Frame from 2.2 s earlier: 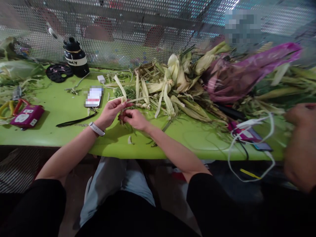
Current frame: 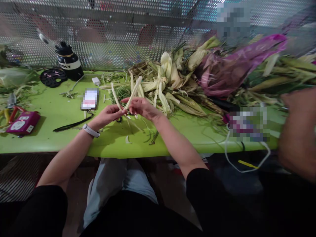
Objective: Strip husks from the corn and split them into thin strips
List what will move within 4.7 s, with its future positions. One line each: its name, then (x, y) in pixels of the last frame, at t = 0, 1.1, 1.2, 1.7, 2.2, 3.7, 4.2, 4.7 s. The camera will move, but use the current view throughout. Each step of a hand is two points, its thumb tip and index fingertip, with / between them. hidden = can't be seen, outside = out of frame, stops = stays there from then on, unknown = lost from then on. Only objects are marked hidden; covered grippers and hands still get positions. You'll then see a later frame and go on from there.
pale corn husk strips: (124, 109) (128, 118) (128, 118) (132, 122) (127, 114) (118, 102) stops
left hand: (127, 112)/(125, 116) (132, 116)/(135, 125) (134, 118)/(133, 129) (137, 123)/(125, 132) (130, 109)/(129, 118) (118, 100)/(122, 103) (120, 99)/(123, 100) (122, 104)/(123, 103)
right hand: (132, 98)/(124, 102) (120, 108)/(120, 110) (120, 108)/(121, 110) (118, 105)/(120, 110) (126, 106)/(134, 110) (125, 105)/(130, 109) (128, 99)/(131, 106) (117, 112)/(121, 118)

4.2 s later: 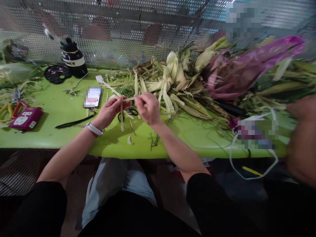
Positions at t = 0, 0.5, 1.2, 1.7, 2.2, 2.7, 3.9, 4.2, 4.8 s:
pale corn husk strips: (122, 100) (123, 101) (122, 105) (128, 103) (130, 103) (125, 103) (120, 99) (119, 97) (121, 99)
left hand: (123, 98)/(127, 99) (125, 103)/(127, 102) (125, 103)/(126, 99) (132, 107)/(129, 111) (129, 104)/(128, 107) (124, 102)/(124, 104) (121, 98)/(121, 99) (121, 98)/(120, 98) (122, 101)/(121, 102)
right hand: (132, 98)/(134, 106) (120, 111)/(124, 117) (118, 115)/(123, 120) (129, 97)/(129, 105) (134, 92)/(130, 98) (157, 81)/(148, 87) (126, 103)/(127, 107) (117, 116)/(120, 113) (129, 100)/(130, 104)

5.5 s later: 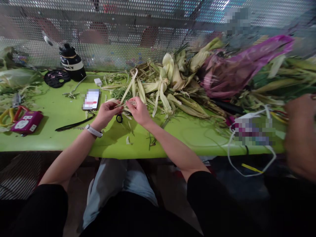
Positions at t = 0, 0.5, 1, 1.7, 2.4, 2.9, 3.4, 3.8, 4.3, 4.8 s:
left hand: (124, 107)/(121, 106) (119, 107)/(118, 105) (122, 110)/(123, 105) (124, 106)/(124, 105) (119, 102)/(114, 102) (122, 107)/(120, 107) (123, 106)/(121, 108) (126, 112)/(125, 112) (122, 107)/(117, 106) (124, 110)/(119, 107)
right hand: (125, 101)/(128, 103) (123, 109)/(124, 112) (126, 102)/(128, 106) (126, 102)/(129, 105) (121, 110)/(125, 98) (124, 112)/(122, 111) (120, 117)/(118, 118) (125, 103)/(128, 107) (128, 105)/(129, 103) (128, 102)/(127, 106)

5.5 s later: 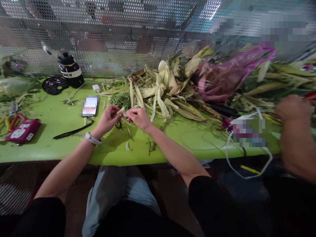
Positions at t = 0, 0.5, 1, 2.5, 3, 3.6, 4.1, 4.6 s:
pale corn husk strips: (122, 112) (123, 112) (123, 112) (131, 122) (123, 114) (122, 114) (118, 110) (116, 107)
left hand: (124, 116)/(118, 112) (125, 117)/(119, 113) (124, 116)/(119, 112) (134, 128)/(131, 134) (128, 116)/(127, 122) (128, 116)/(124, 120) (123, 111)/(118, 114) (117, 108)/(116, 111)
right hand: (125, 113)/(129, 121) (126, 112)/(128, 119) (122, 111)/(126, 114) (124, 107)/(123, 109) (123, 111)/(131, 117) (129, 105)/(133, 106) (124, 114)/(126, 117) (128, 108)/(128, 107)

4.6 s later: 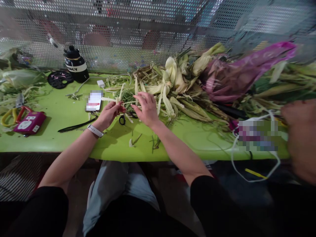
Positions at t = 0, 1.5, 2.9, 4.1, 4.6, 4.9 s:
pale corn husk strips: (120, 103) (126, 107) (134, 123) (125, 106) (126, 108) (122, 105)
left hand: (122, 103)/(120, 107) (128, 107)/(127, 111) (140, 125)/(138, 134) (124, 102)/(127, 109) (128, 107)/(125, 115) (123, 103)/(126, 106)
right hand: (133, 104)/(133, 103) (130, 102)/(133, 111) (125, 114)/(123, 114) (136, 106)/(132, 102) (136, 97)/(139, 109) (128, 107)/(131, 116)

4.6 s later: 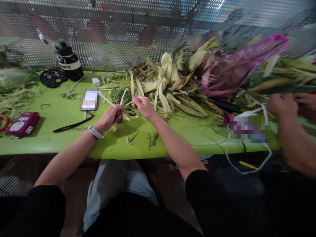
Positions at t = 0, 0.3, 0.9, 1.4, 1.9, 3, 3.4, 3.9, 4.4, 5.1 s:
pale corn husk strips: (121, 106) (118, 104) (119, 104) (119, 104) (119, 104) (127, 112) (127, 113) (128, 115) (119, 103) (115, 103)
left hand: (123, 105)/(121, 114) (118, 101)/(122, 104) (123, 103)/(125, 109) (119, 103)/(122, 105) (122, 102)/(119, 108) (130, 113)/(126, 120) (131, 120)/(127, 124) (133, 122)/(129, 125) (119, 102)/(120, 103) (118, 103)/(116, 102)
right hand: (131, 95)/(135, 107) (123, 105)/(127, 114) (116, 120)/(120, 122) (127, 98)/(132, 114) (123, 103)/(128, 116) (124, 104)/(124, 106) (123, 103)/(125, 107) (125, 102)/(129, 103) (126, 106)/(128, 111) (118, 112)/(122, 115)

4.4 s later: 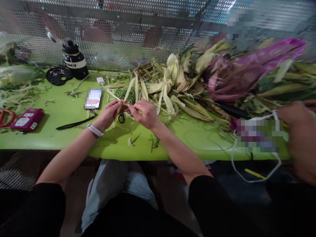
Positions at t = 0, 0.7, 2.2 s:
right hand: (130, 106)/(132, 112) (122, 112)/(125, 116) (126, 111)/(128, 113)

